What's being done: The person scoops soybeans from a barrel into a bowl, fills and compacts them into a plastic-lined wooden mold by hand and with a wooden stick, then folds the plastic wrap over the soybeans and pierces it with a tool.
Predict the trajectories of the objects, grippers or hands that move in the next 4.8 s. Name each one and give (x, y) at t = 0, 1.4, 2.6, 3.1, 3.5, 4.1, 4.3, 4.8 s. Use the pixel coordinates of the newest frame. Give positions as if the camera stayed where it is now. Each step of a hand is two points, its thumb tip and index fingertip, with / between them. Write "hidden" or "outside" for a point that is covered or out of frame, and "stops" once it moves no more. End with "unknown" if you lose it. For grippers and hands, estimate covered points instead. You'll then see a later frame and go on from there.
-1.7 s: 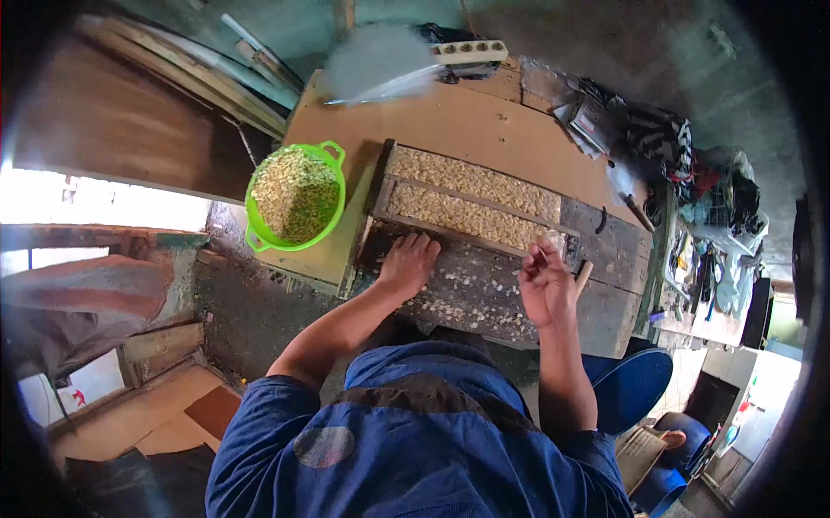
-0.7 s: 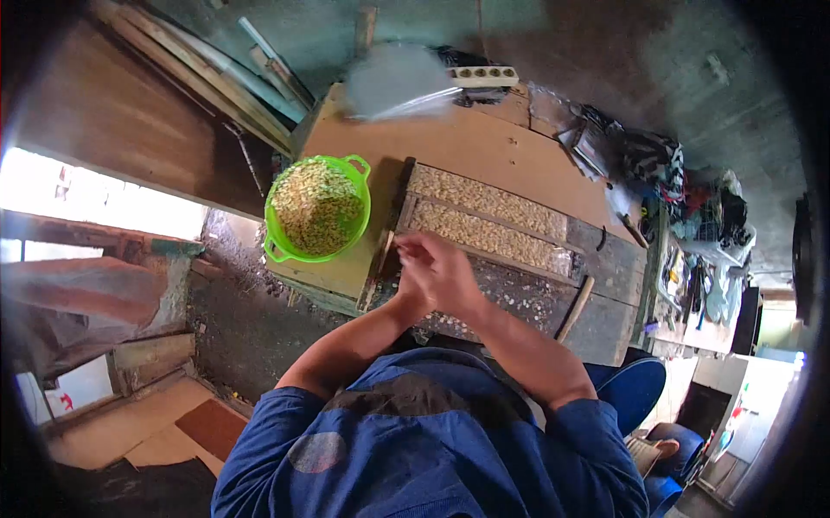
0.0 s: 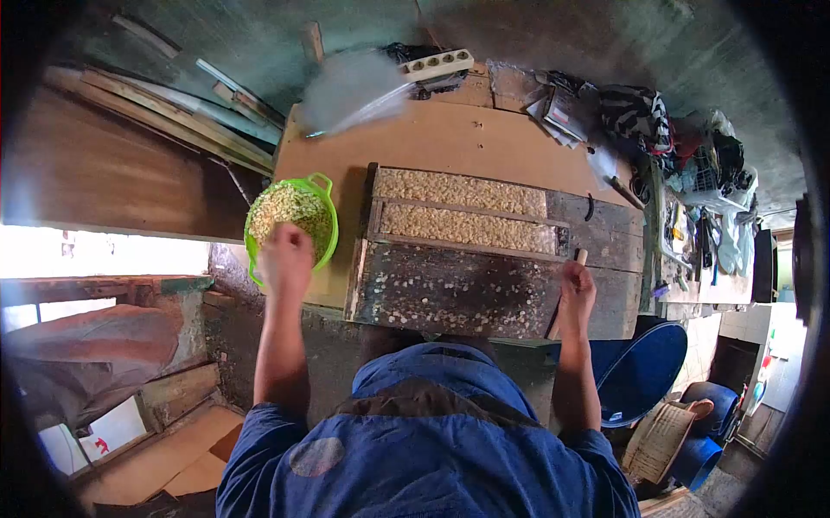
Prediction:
rectangular wooden mold frame: (469, 229) (475, 231) (468, 266) stops
left hand: (302, 235)/(299, 235) (372, 242)/(358, 218) (375, 276)/(362, 254) (375, 268)/(357, 244) (379, 218)/(370, 212) (386, 211)/(379, 218) (384, 212)/(378, 219) (373, 217)/(364, 214)
right hand: (561, 273)/(563, 264) (585, 260)/(585, 247) (568, 287)/(568, 281) stops

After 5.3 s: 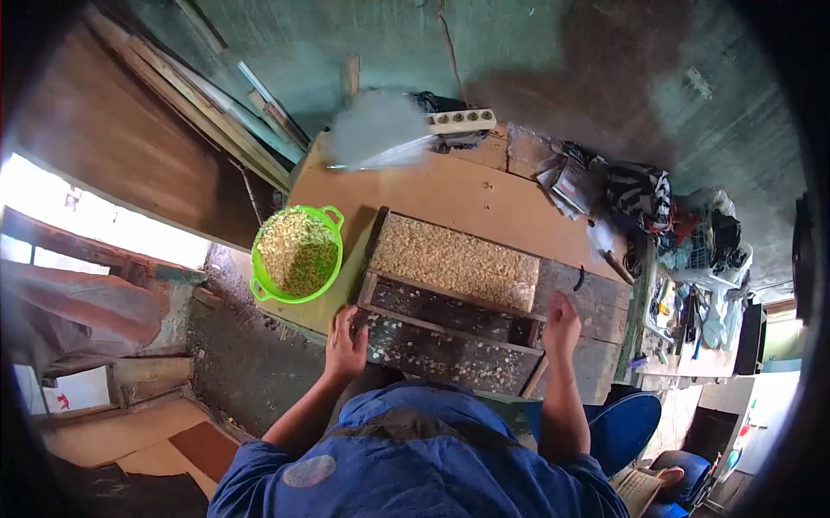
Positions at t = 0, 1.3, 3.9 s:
clear plastic sheet: hidden (360, 141) (465, 391)
left hand: (363, 331)/(353, 308) (331, 360)/(325, 343) unknown
right hand: (552, 305)/(555, 294) (383, 112)/(384, 113) (480, 413)/(480, 406)

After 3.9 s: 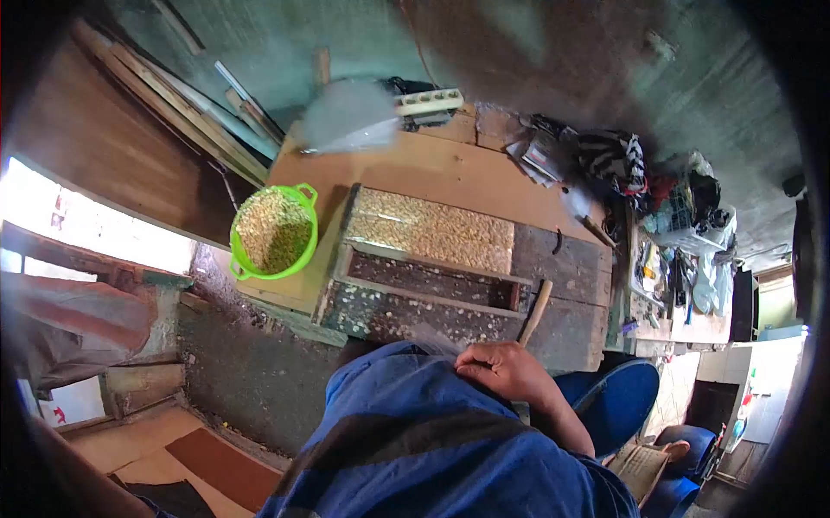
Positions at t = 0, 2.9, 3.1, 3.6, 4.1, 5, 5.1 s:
clear plastic sheet: (444, 347) (431, 334) (427, 310) (436, 248) (438, 252) (410, 260) (413, 264)
right hand: (462, 369)/(462, 363) (438, 339)/(441, 333) (445, 312)/(447, 307) (445, 249)/(453, 240) (433, 277)/(434, 269) (453, 300)/(451, 277) (467, 296)/(465, 277)

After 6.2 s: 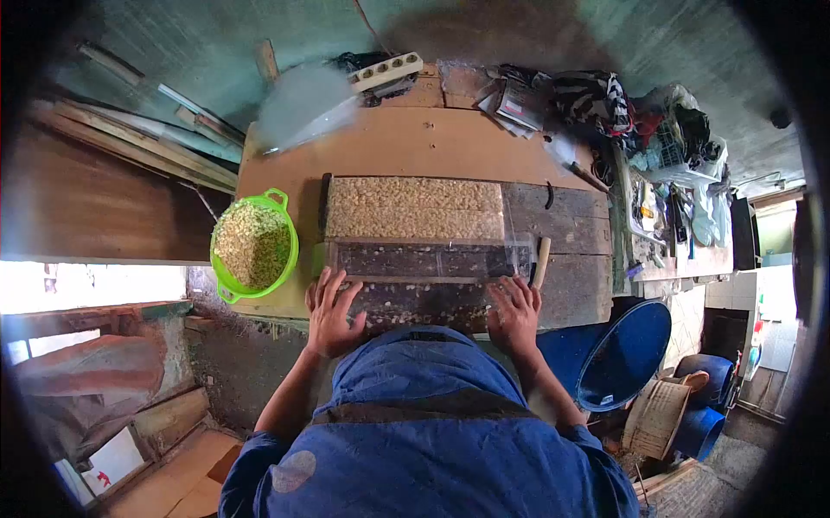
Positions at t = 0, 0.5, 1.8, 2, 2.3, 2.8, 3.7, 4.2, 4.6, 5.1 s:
left hand: (363, 314)/(359, 286) (365, 316)/(348, 275) (365, 303)/(351, 267) (368, 298)/(354, 265) (371, 291)/(355, 263) (372, 285)/(350, 262) (343, 297)/(321, 265) (337, 296)/(317, 264) (336, 296)/(317, 265) (368, 295)/(360, 264)
right hand: (491, 312)/(492, 285) (473, 318)/(492, 283) (477, 291)/(496, 263) (476, 285)/(492, 263) (473, 282)/(489, 263) (478, 274)/(500, 270) (356, 291)/(367, 266) (339, 290)/(348, 266) (338, 292)/(350, 268) (392, 292)/(399, 272)

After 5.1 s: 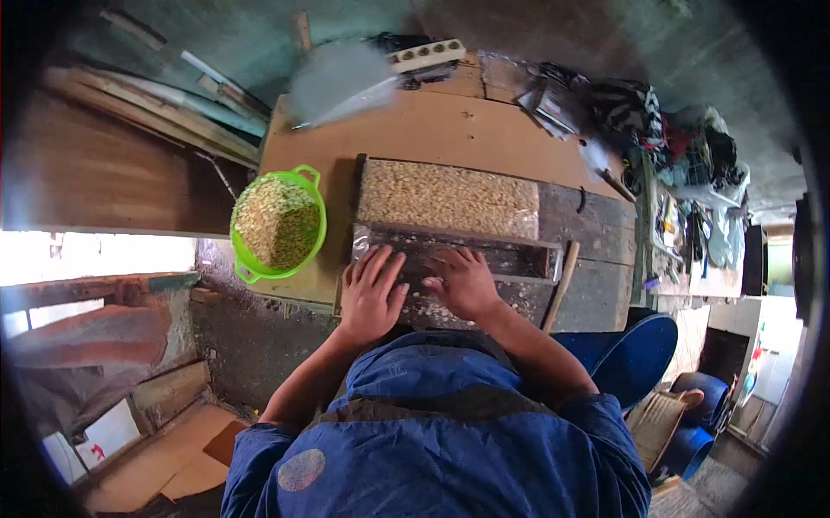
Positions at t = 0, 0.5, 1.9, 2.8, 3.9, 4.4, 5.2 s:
wooden stick: (562, 286) (562, 286) (562, 286) (567, 275) (526, 292) (543, 278) (547, 276)
left hand: (401, 285)/(396, 253) (497, 286)/(495, 266) (493, 284)/(499, 254) (400, 269)/(363, 224) (390, 273)/(355, 229) (380, 279)/(347, 239) (376, 282)/(345, 242)
right hand: (425, 284)/(432, 263) (570, 304)/(568, 292) (520, 286)/(531, 257) (559, 279)/(583, 261) (527, 316)/(525, 314) (542, 292)/(539, 293) (547, 290)/(545, 293)

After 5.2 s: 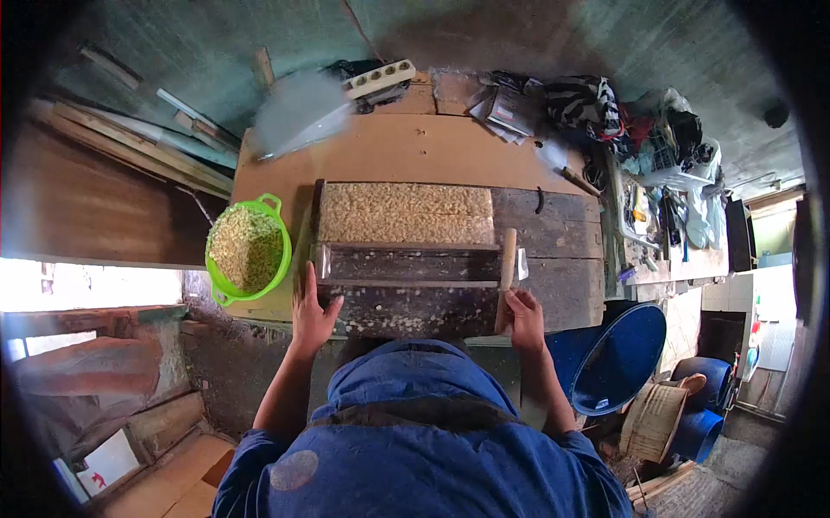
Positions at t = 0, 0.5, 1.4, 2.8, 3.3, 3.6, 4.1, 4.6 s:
green plastic colander: (249, 250) (249, 250) (300, 313) (356, 332) (390, 329) (417, 328) (463, 329) (462, 327)
left hand: (340, 298)/(307, 262) (254, 310)/(244, 307) (258, 360)/(259, 345) (293, 327)/(307, 311) (332, 312)/(342, 298) (356, 308)/(367, 299) (397, 311)/(411, 304) (396, 302)/(413, 298)
right hand: (509, 292)/(507, 295) (519, 294)/(521, 291) (340, 377)/(345, 281) (386, 349)/(427, 283) (433, 336)/(471, 288) (460, 337)/(496, 292) (513, 340)/(546, 294) (505, 331)/(537, 291)

